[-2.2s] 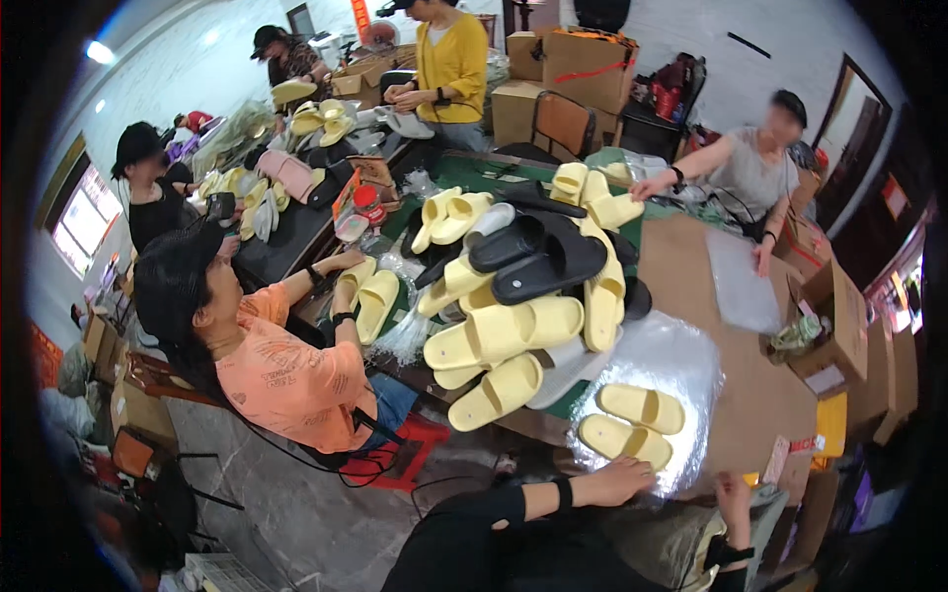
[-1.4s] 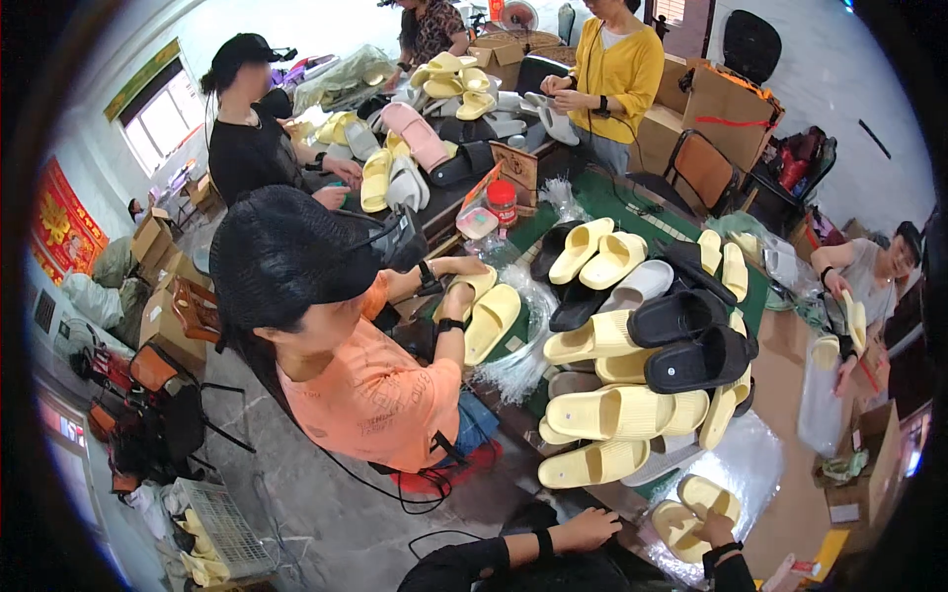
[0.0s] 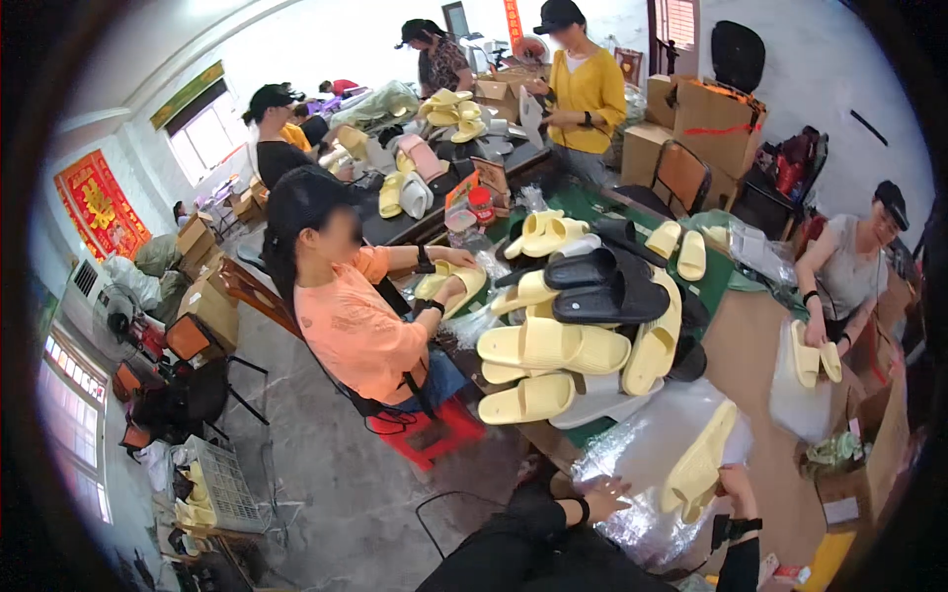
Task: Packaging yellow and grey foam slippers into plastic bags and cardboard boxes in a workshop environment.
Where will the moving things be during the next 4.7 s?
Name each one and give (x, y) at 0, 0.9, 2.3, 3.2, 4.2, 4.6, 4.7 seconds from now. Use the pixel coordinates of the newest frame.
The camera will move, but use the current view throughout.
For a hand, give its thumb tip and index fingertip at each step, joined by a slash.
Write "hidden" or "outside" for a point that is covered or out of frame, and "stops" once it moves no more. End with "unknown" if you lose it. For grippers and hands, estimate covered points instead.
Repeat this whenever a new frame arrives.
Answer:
pair of yellow foam slippers: (699, 463) (700, 495) (720, 483) (684, 532) (637, 542) (668, 537) (678, 535)
clear plastic bag: (656, 459) (656, 459) (656, 459) (656, 459) (656, 459) (680, 451) (684, 451)
left hand: (607, 515)/(629, 504) (620, 497)/(651, 491) (590, 500)/(617, 495) (644, 489)/(657, 483) (635, 491)/(653, 478) (663, 480)/(664, 475) (674, 485)/(674, 480)
right hand: (714, 464)/(714, 481) (718, 505)/(712, 500) (727, 504)/(726, 503) (696, 529)/(691, 524) (655, 540)/(651, 532) (680, 535)/(681, 533) (685, 533)/(687, 534)

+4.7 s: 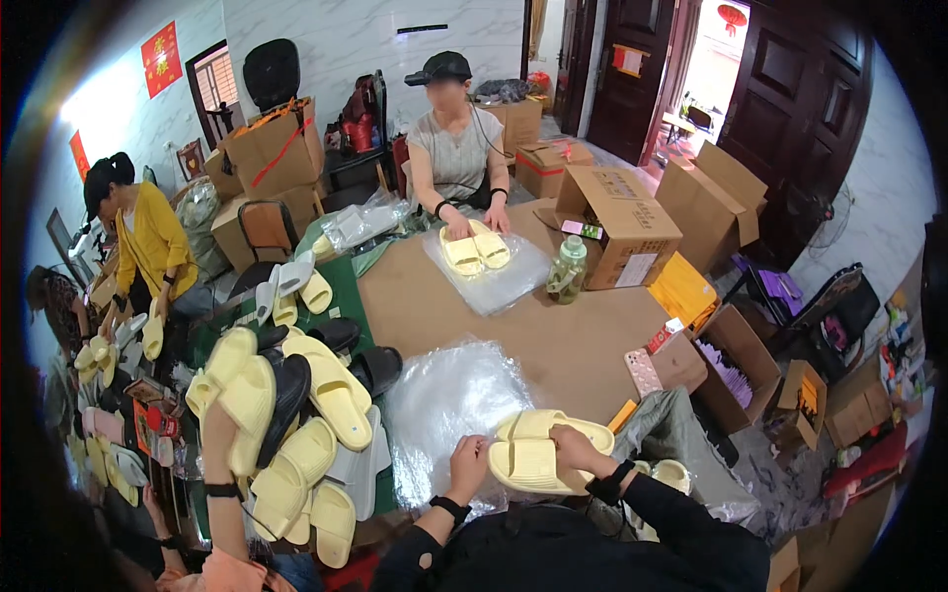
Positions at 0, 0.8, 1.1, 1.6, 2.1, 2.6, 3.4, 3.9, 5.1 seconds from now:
pair of yellow foam slippers: (547, 451) (540, 441) (542, 421) (485, 405) (488, 412) (561, 370) (569, 357) stops
pair of yellow foam slippers: (234, 389) (234, 389) (234, 389) (234, 389) (234, 389) (234, 389) (234, 389) (234, 389) (437, 425)
clear plastic bag: (462, 416) (457, 416) (453, 420) (458, 398) (479, 420) (564, 378) (571, 371) stops
left hand: (487, 444)/(484, 440) (492, 440)/(492, 437) (506, 450)/(508, 442) (539, 448)/(543, 434) (568, 485)/(564, 479) (495, 493)/(489, 475) (471, 500)/(472, 488) (314, 433)/(288, 414) (435, 433)/(422, 425)
right hand: (548, 448)/(550, 444) (545, 445)/(548, 439) (549, 435)/(550, 428) (505, 419)/(499, 418) (458, 418)/(462, 414) (554, 378)/(559, 371) (540, 439)/(545, 439) (475, 463)/(477, 459) (482, 453)/(466, 428)

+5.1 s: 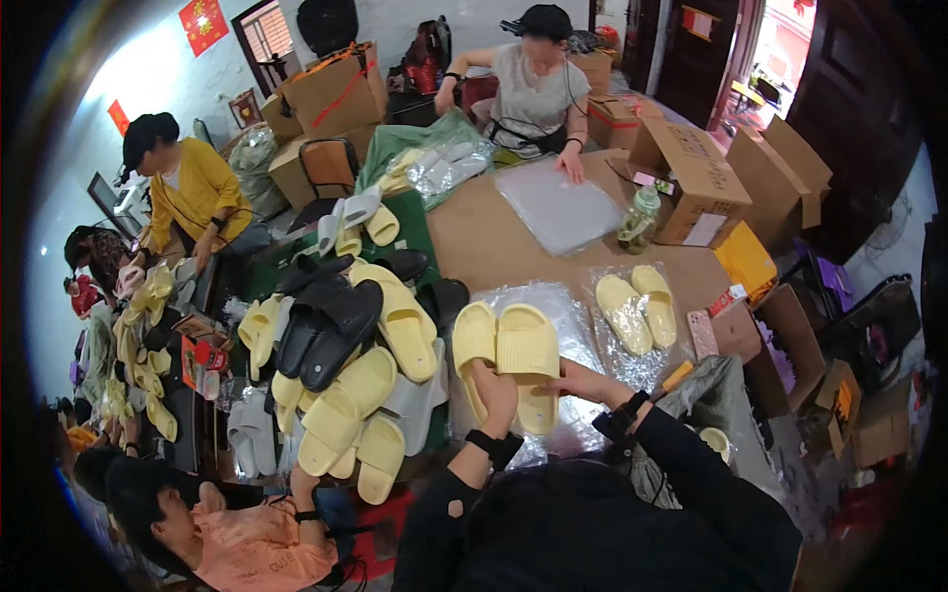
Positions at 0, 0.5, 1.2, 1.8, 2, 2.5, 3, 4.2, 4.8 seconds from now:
pair of yellow foam slippers: (507, 360) (558, 366) (565, 362) (559, 337) (578, 378) (606, 437) (583, 424) (536, 332) (508, 354)
clear plastic bag: (570, 355) (570, 355) (570, 355) (570, 355) (570, 355) (570, 355) (563, 349) (537, 340) (545, 359)
left hand: (501, 369)/(489, 359) (523, 438)/(522, 424) (513, 455)/(521, 431) (527, 449)/(530, 427) (526, 443)/(530, 425) (523, 433)/(520, 433) (512, 392)/(513, 382) (576, 402)/(588, 376) (546, 374)/(551, 354)
right hand: (547, 392)/(533, 366) (562, 382)/(563, 365) (562, 383)/(556, 364) (577, 342)/(569, 335) (603, 375)/(590, 371) (637, 435)/(607, 433) (601, 425)/(586, 424) (544, 373)/(542, 355) (534, 370)/(528, 345)

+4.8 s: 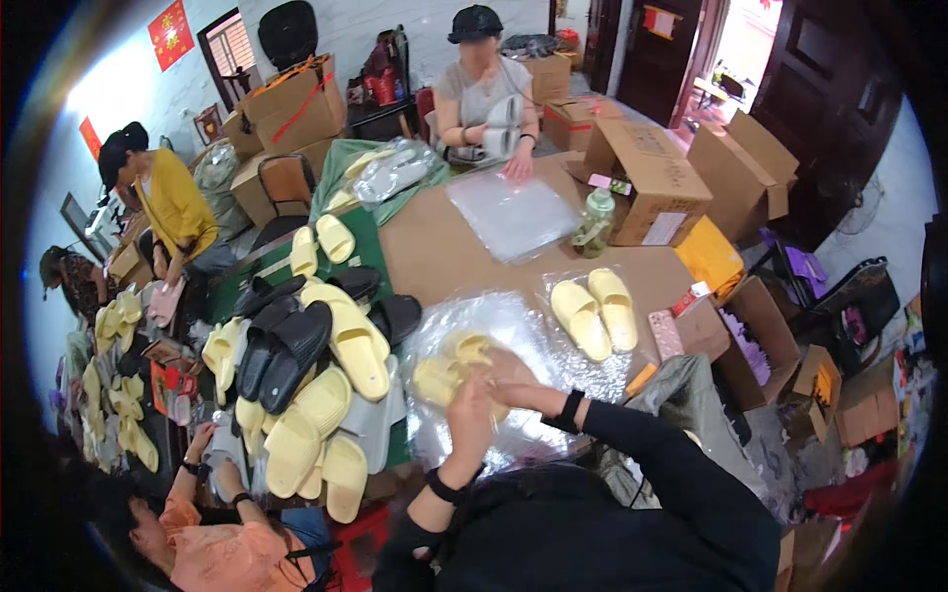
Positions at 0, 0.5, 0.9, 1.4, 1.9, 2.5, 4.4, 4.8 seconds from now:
pair of yellow foam slippers: (456, 370) (501, 384) (577, 284) stops
clear plastic bag: (474, 379) (514, 379) (597, 294) (586, 303) (543, 319) stops
left hand: (488, 391)/(491, 370) (552, 418)/(554, 387) (513, 432)/(517, 423) (396, 428)/(399, 422) (299, 495)/(289, 499) (276, 487)/(273, 480) (285, 487)/(276, 478) (284, 486)/(276, 477)
right hand: (483, 384)/(475, 360) (532, 372)/(528, 347) (613, 307)/(611, 293) (612, 332)/(634, 316) (356, 465)/(352, 456) (288, 482)/(278, 473) stops

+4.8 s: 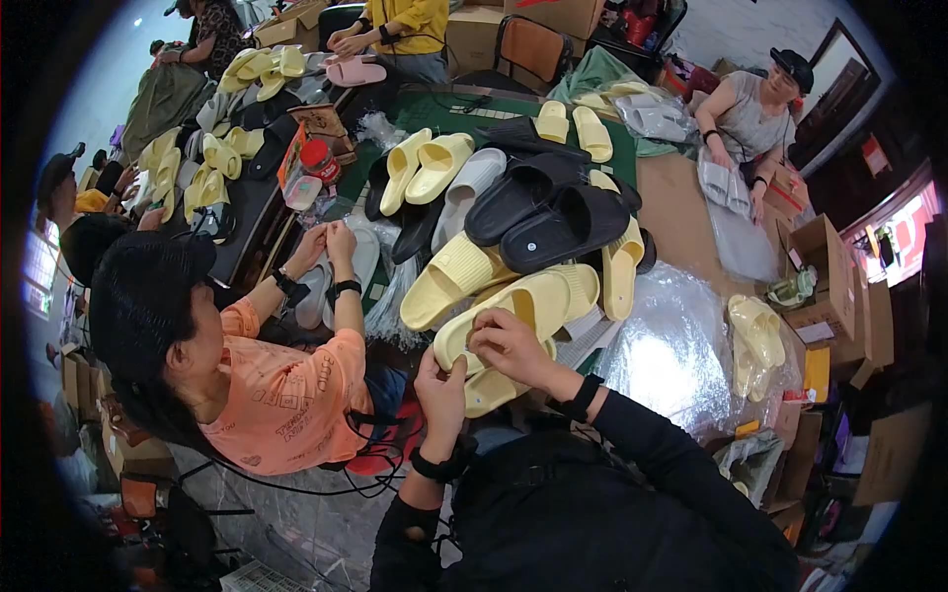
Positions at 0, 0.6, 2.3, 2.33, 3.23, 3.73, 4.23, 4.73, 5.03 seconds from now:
yellow foam slipper: (501, 317) (507, 312) (532, 318) (533, 318) (538, 319) (539, 320) (541, 320) stops
left hand: (463, 358)/(451, 340) (470, 355)/(462, 338) (509, 376)/(495, 361) (509, 376)/(496, 361) (514, 382)/(503, 362) (513, 382)/(502, 362) (513, 383)/(501, 361) (514, 384)/(503, 361) (519, 383)/(509, 362)
right hand: (477, 351)/(475, 343) (487, 352)/(489, 341) (516, 364)/(521, 359) (516, 363)/(522, 359) (522, 368)/(528, 360) (524, 367)/(531, 357) (523, 367)/(529, 358) (524, 369)/(531, 359) (530, 368)/(537, 357)

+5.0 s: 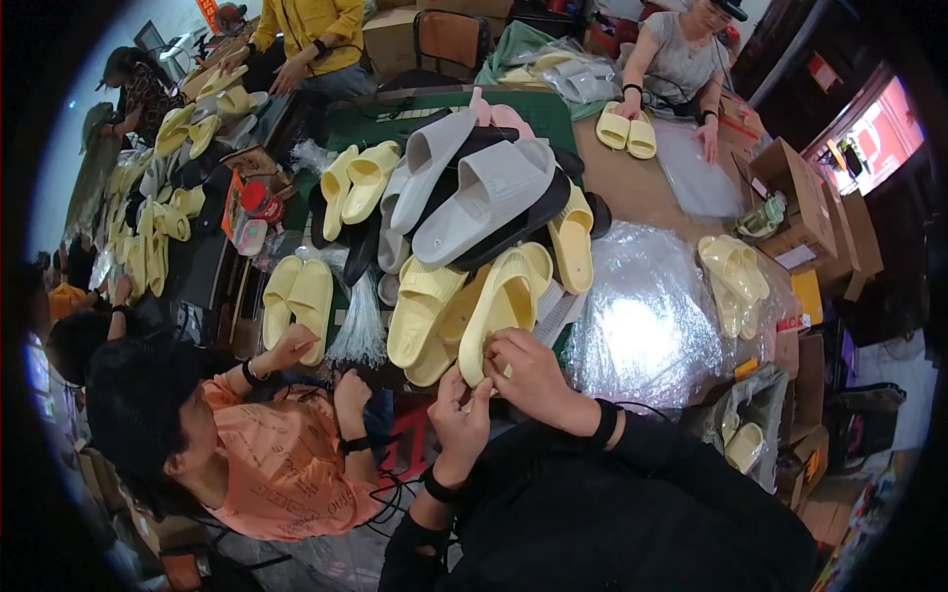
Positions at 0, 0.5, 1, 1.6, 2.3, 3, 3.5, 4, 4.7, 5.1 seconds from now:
yellow foam slipper: (499, 312) (497, 313) (503, 311) (502, 312) (501, 312) (500, 311) (498, 311) (496, 308) (520, 312) (529, 315)
yellow foam slipper: (424, 311) (424, 311) (424, 311) (424, 311) (424, 311) (424, 311) (424, 311) (424, 311) (424, 311) (451, 314)
left hand: (486, 382)/(471, 362) (483, 382)/(468, 363) (492, 382)/(474, 359) (487, 384)/(472, 364) (485, 382)/(471, 362) (480, 382)/(467, 362) (475, 376)/(463, 356) (466, 370)/(456, 353) (478, 366)/(465, 346) (436, 332)/(430, 319)
right hand: (492, 365)/(496, 352) (500, 360)/(502, 348) (498, 364)/(502, 355) (492, 363)/(498, 357) (499, 363)/(505, 357) (496, 358)/(496, 353) (491, 358)/(493, 352) (501, 372)/(487, 354) (532, 328)/(532, 317) (552, 321)/(529, 318)

